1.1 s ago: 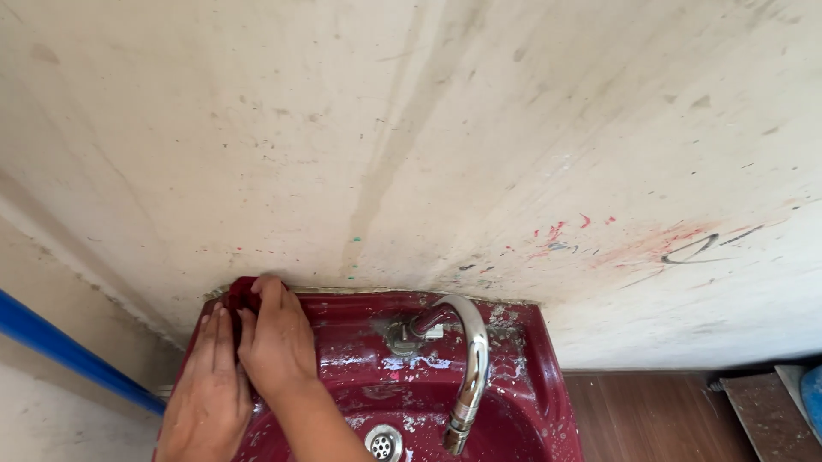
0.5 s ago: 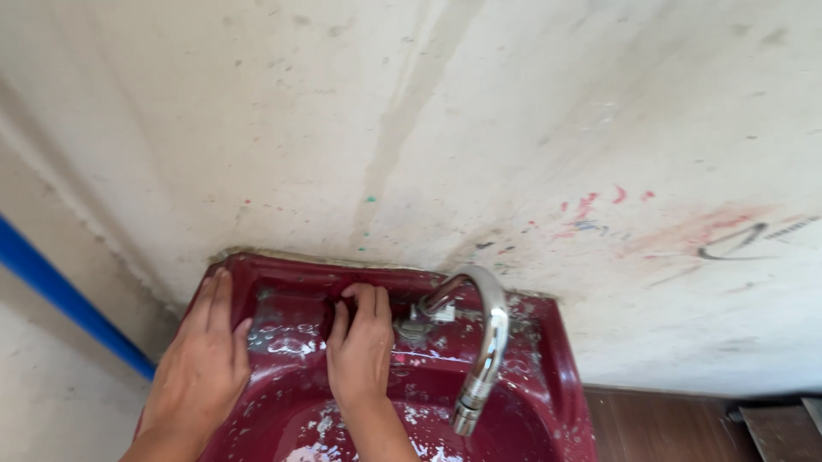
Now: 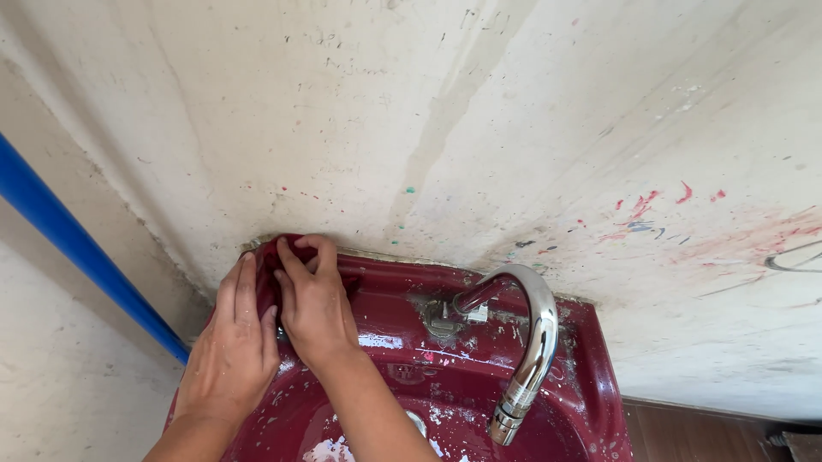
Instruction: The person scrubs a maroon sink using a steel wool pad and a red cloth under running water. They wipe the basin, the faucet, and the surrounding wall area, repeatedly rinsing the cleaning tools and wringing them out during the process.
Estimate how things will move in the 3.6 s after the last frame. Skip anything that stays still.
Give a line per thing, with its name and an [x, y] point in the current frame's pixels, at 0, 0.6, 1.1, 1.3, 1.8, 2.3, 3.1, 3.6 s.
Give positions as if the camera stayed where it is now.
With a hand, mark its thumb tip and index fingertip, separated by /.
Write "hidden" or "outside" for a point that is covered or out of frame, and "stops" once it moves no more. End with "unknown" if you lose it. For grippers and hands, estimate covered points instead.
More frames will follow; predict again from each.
red cloth: [276, 261] [298, 307] [282, 328] [294, 337] [282, 310] [312, 365] [294, 366] [286, 339]
left hand: [268, 312]/[249, 253] [252, 318]/[251, 257] [251, 329]/[250, 265] [255, 326]/[254, 264] [249, 314]/[249, 262] [252, 313]/[257, 266] [261, 306]/[259, 271] [255, 314]/[260, 268]
right hand: [282, 275]/[280, 243] [292, 316]/[302, 299] [304, 330]/[286, 305] [319, 350]/[293, 329] [290, 307]/[289, 283] [330, 314]/[323, 306] [289, 345]/[319, 331] [293, 357]/[302, 310]

